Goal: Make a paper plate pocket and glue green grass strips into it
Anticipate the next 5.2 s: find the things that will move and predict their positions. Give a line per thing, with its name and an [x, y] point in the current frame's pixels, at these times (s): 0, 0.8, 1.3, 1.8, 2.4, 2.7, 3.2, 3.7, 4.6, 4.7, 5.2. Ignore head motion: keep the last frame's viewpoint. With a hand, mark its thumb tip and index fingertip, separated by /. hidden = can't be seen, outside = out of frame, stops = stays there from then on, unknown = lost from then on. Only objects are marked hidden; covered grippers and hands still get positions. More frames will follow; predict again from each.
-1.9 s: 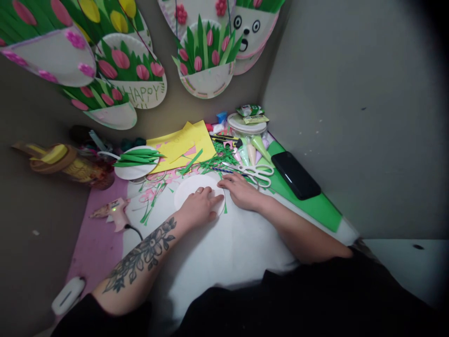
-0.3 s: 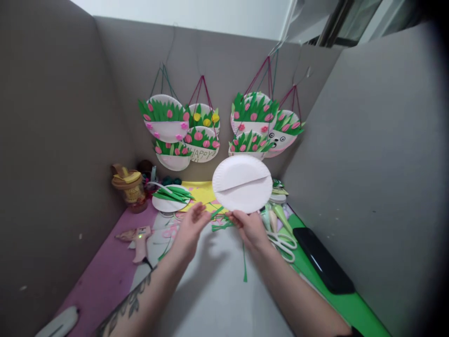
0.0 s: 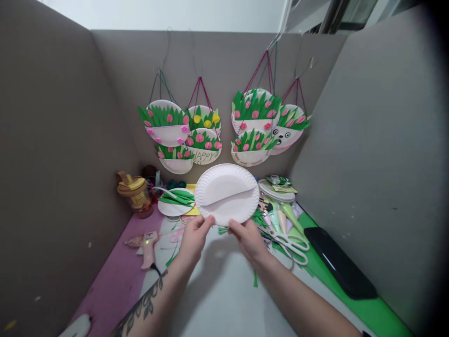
white paper plate with half-plate pocket: [227, 195] [216, 217] [226, 224] [232, 226] [233, 228] [234, 228] [234, 229] [235, 229] [231, 233] stops
left hand: [214, 216]/[212, 227] [208, 223]/[206, 205] [212, 228]/[207, 216] [218, 232]/[216, 225] [219, 233]/[220, 226] [221, 234]/[223, 225] [220, 234]/[220, 222] [220, 232]/[220, 221] [219, 238]/[217, 228] [221, 239]/[219, 229] [222, 239]/[223, 235]
right hand: [229, 220]/[229, 215] [244, 217]/[240, 218] [240, 228]/[241, 220] [245, 230]/[245, 232] [245, 231]/[243, 232] [245, 232]/[242, 233] [246, 230]/[245, 233] [245, 231]/[247, 235] [240, 235]/[238, 237] stops

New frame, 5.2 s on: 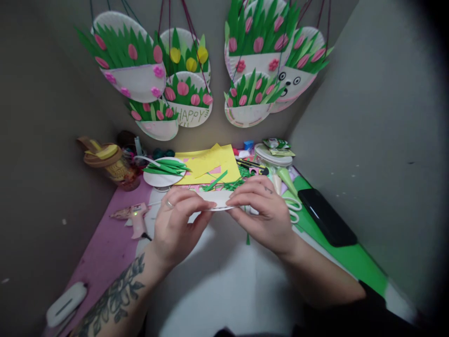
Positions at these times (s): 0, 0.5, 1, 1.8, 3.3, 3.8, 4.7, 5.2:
left hand: [209, 208]/[210, 205] [214, 210]/[214, 209] [210, 208]/[211, 205] [204, 204]/[204, 195] [201, 205]/[206, 200] [208, 209]/[211, 207] [208, 207]/[210, 206] [205, 210]/[212, 207]

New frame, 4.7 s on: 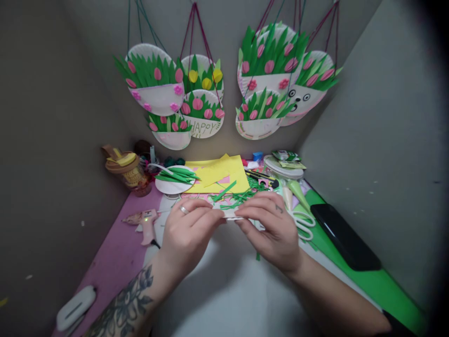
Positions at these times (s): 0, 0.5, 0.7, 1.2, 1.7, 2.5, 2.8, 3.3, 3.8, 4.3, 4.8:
white paper plate with half-plate pocket: [230, 214] [230, 212] [231, 213] [231, 214] [230, 208] [231, 205] [228, 204] stops
left hand: [221, 217]/[224, 215] [219, 220]/[227, 217] [220, 220]/[228, 217] [224, 221]/[230, 219] [217, 213]/[222, 211] [217, 212]/[224, 213] [213, 210]/[220, 212] [210, 203]/[215, 207] [214, 205]/[216, 206] stops
right hand: [240, 217]/[237, 217] [238, 220]/[237, 220] [238, 221]/[238, 222] [239, 218]/[236, 221] [242, 210]/[240, 211] [245, 207]/[243, 209] [247, 207]/[242, 208] [255, 200]/[250, 203] stops

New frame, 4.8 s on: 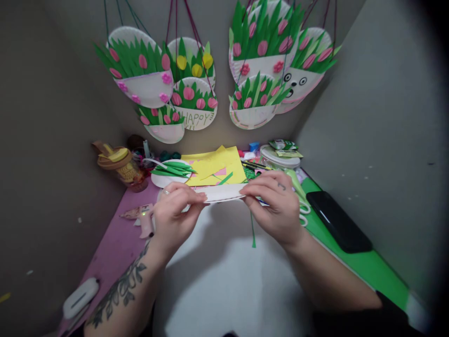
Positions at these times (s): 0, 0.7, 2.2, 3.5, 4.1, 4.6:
white paper plate with half-plate pocket: [222, 193] [222, 195] [221, 196] [223, 207] stops
left hand: [206, 199]/[208, 201] [207, 200]/[209, 201] [208, 203]/[212, 203] [217, 209]/[218, 210] stops
right hand: [245, 191]/[243, 195] [242, 194]/[241, 198] [235, 199]/[232, 200] [233, 209]/[229, 210] [231, 210]/[229, 210] [229, 211]/[228, 210]

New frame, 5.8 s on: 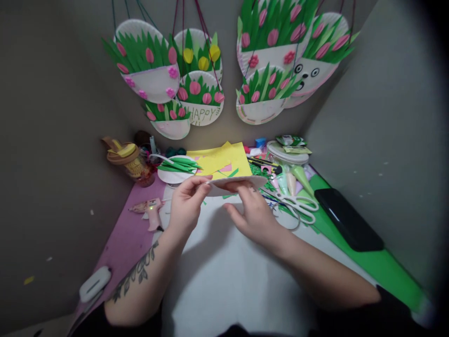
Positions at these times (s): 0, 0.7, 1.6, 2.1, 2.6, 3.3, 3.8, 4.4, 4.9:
white paper plate with half-plate pocket: [230, 185] [236, 181] [228, 170] [231, 175] [229, 187] [209, 182] [212, 186] stops
left hand: [209, 185]/[209, 183] [216, 194]/[216, 179] [217, 187]/[210, 181] [217, 193]/[219, 176] [222, 197]/[221, 197] [223, 191]/[224, 188] [223, 191]/[228, 200] [221, 190]/[227, 182] [218, 188]/[224, 178]
right hand: [226, 203]/[221, 187] [246, 183]/[246, 177] [254, 181]/[249, 178] [259, 179]/[248, 177] [248, 183]/[241, 175] [240, 185]/[244, 195] [242, 184]/[249, 195] [240, 186]/[243, 198] [239, 186]/[241, 197]

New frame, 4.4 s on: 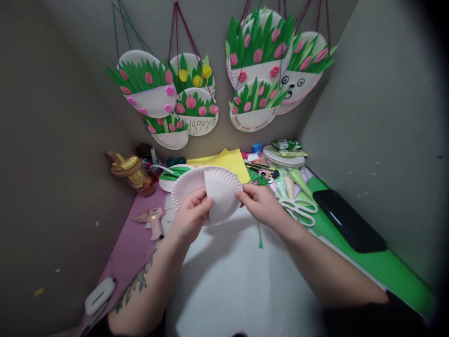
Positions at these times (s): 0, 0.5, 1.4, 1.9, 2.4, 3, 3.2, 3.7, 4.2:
white paper plate with half-plate pocket: [207, 195] [207, 196] [206, 200] [209, 200] [213, 195] [217, 189] [217, 191] [222, 184] [210, 196]
left hand: [216, 197]/[223, 189] [213, 196]/[220, 185] [216, 201]/[227, 190] [220, 206]/[229, 188] [223, 211]/[232, 189] [225, 210]/[232, 188] [222, 208]/[229, 188] [217, 203]/[224, 186] unknown
right hand: [236, 192]/[240, 204] [236, 193]/[239, 203] [235, 194]/[242, 204] [238, 192]/[247, 201] [242, 188]/[247, 197] [246, 183]/[250, 193] [246, 183]/[251, 193] [251, 179]/[252, 188] [241, 190]/[245, 200]

